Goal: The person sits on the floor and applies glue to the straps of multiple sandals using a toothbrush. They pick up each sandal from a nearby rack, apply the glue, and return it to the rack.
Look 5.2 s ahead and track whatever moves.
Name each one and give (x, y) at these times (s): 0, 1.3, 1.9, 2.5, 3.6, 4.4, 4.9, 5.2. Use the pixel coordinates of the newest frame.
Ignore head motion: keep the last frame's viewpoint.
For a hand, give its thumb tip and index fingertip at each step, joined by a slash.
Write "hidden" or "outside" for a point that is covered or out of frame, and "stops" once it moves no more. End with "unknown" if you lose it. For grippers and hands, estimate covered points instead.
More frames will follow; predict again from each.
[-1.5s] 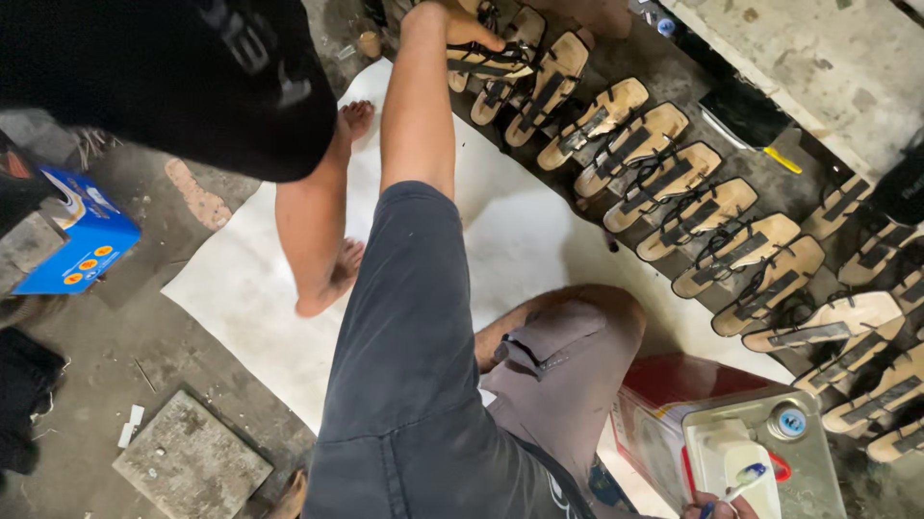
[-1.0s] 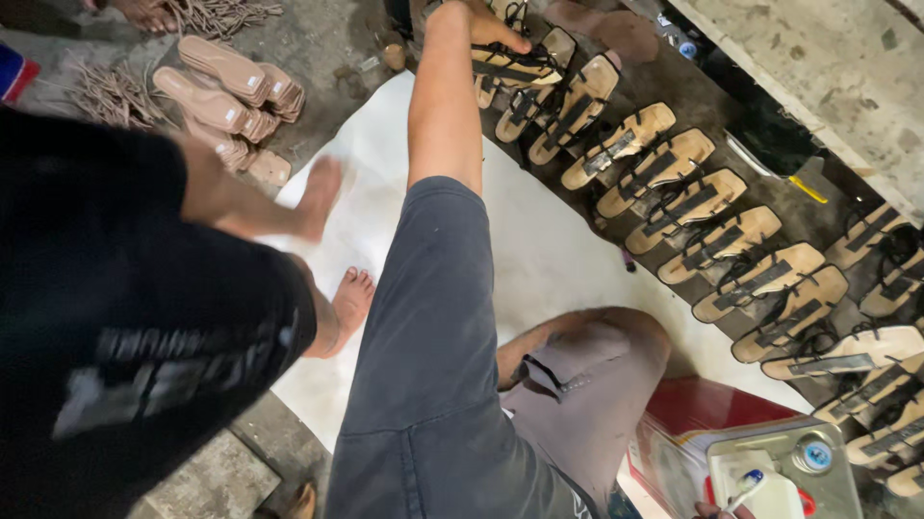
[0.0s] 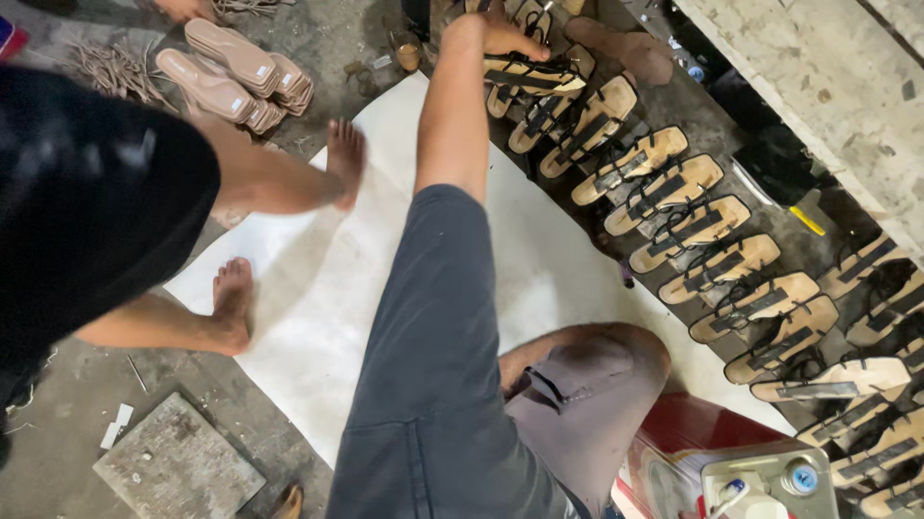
black-strapped sandal with tan sole: (528, 75) (751, 501) (672, 470) (689, 499) outside outside outside outside
white and blue toothbrush: (720, 506) outside outside outside outside outside outside outside
left hand: (546, 60)/outside (715, 469)/(733, 483) (667, 438)/(667, 476) (692, 474)/(702, 477) outside outside outside outside
right hand: (705, 491)/(699, 481) outside outside outside outside outside outside outside

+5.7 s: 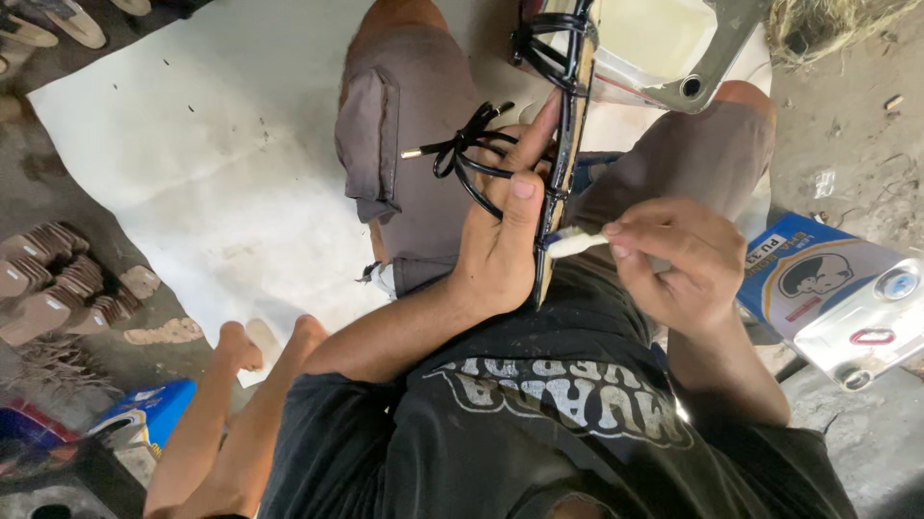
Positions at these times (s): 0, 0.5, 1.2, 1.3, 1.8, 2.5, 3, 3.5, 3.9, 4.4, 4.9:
black-strapped sandal with tan sole: (566, 141) (530, 132) (488, 106) (496, 97) (529, 114) (535, 110) (526, 104) (573, 118) (581, 122) (523, 120) (551, 128)
white and blue toothbrush: (612, 236) (577, 214) (704, 95) (695, 132) (596, 212) (608, 203) (594, 221) (655, 255) (709, 175) (711, 73) (615, 228)
left hand: (527, 186)/(544, 105) (463, 144)/(538, 163) (439, 125)/(502, 136) (449, 122)/(510, 132) (489, 140)/(517, 78) (499, 149)/(518, 79) (481, 121)/(510, 62) (535, 175)/(550, 135) (588, 165)/(565, 123) (527, 160)/(503, 126) (544, 186)/(535, 191)
right hand: (620, 230)/(624, 230) (588, 217)/(582, 206) (695, 105)/(687, 88) (686, 130)/(677, 116) (595, 208)/(596, 198) (612, 207)/(610, 200) (597, 219)/(598, 215) (602, 198)/(645, 193) (641, 182)/(673, 159) (693, 68)/(690, 56) (613, 227)/(609, 206)

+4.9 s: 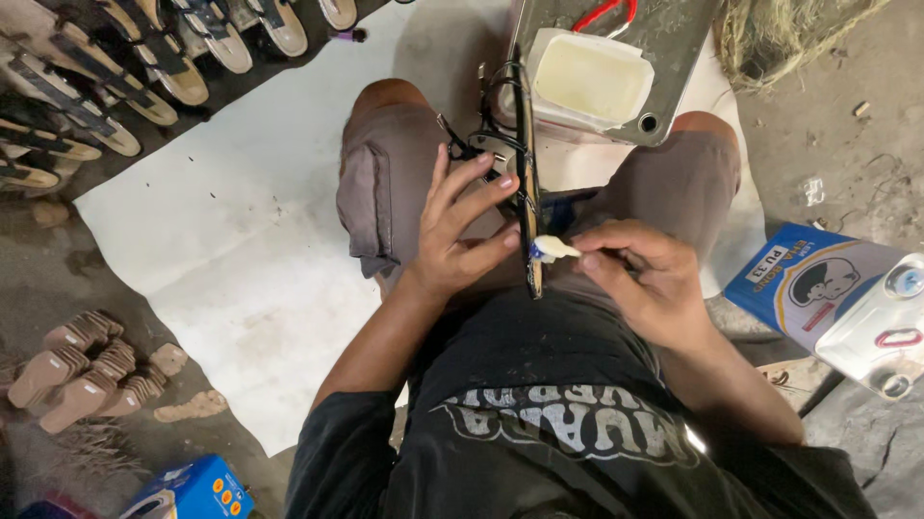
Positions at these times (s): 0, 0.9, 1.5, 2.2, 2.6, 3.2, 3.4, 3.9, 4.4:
black-strapped sandal with tan sole: (524, 173) (539, 194) (545, 206) (536, 233) (527, 237) (520, 232) stops
white and blue toothbrush: (592, 255) (604, 245) (611, 240) (628, 170) (615, 181) (602, 204) (608, 195) (603, 212) (601, 208)
left hand: (525, 223)/(514, 227) (537, 234)/(528, 206) (542, 249)/(534, 193) (527, 232)/(545, 153) (521, 219)/(536, 130) (511, 208)/(527, 122) (512, 210)/(528, 124) (511, 204)/(521, 124) (513, 204)/(531, 127)
right hand: (590, 254)/(584, 236) (601, 246)/(605, 235) (608, 242)/(613, 233) (617, 170)/(626, 157) (608, 185)/(614, 177) (600, 202)/(607, 197) (609, 192)/(614, 187) (604, 208)/(606, 204) (601, 194)/(607, 192)

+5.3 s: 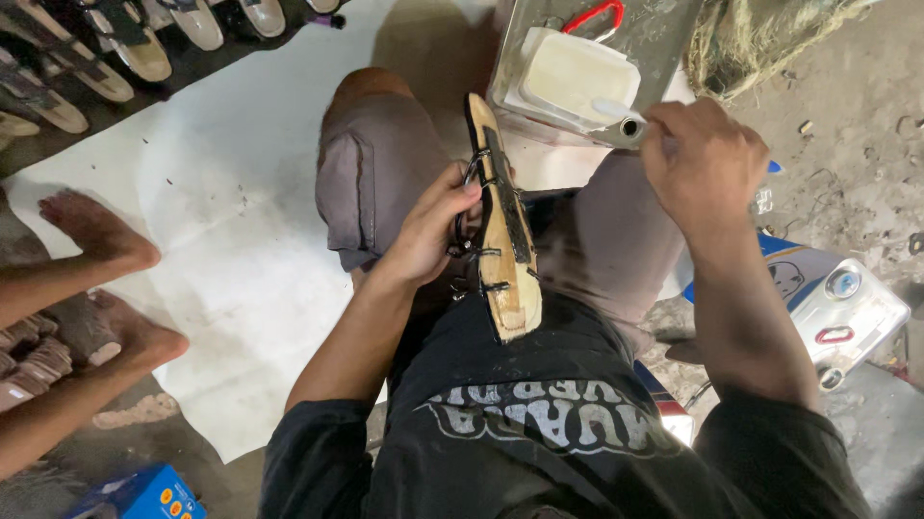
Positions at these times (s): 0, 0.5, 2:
black-strapped sandal with tan sole: (501, 219) (543, 238) (522, 202)
white and blue toothbrush: (667, 130) (606, 229) (610, 281)
left hand: (477, 185)/(491, 179) (528, 242)/(527, 242) (502, 207)/(511, 204)
right hand: (654, 130)/(650, 125) (604, 231)/(607, 221) (607, 278)/(615, 273)

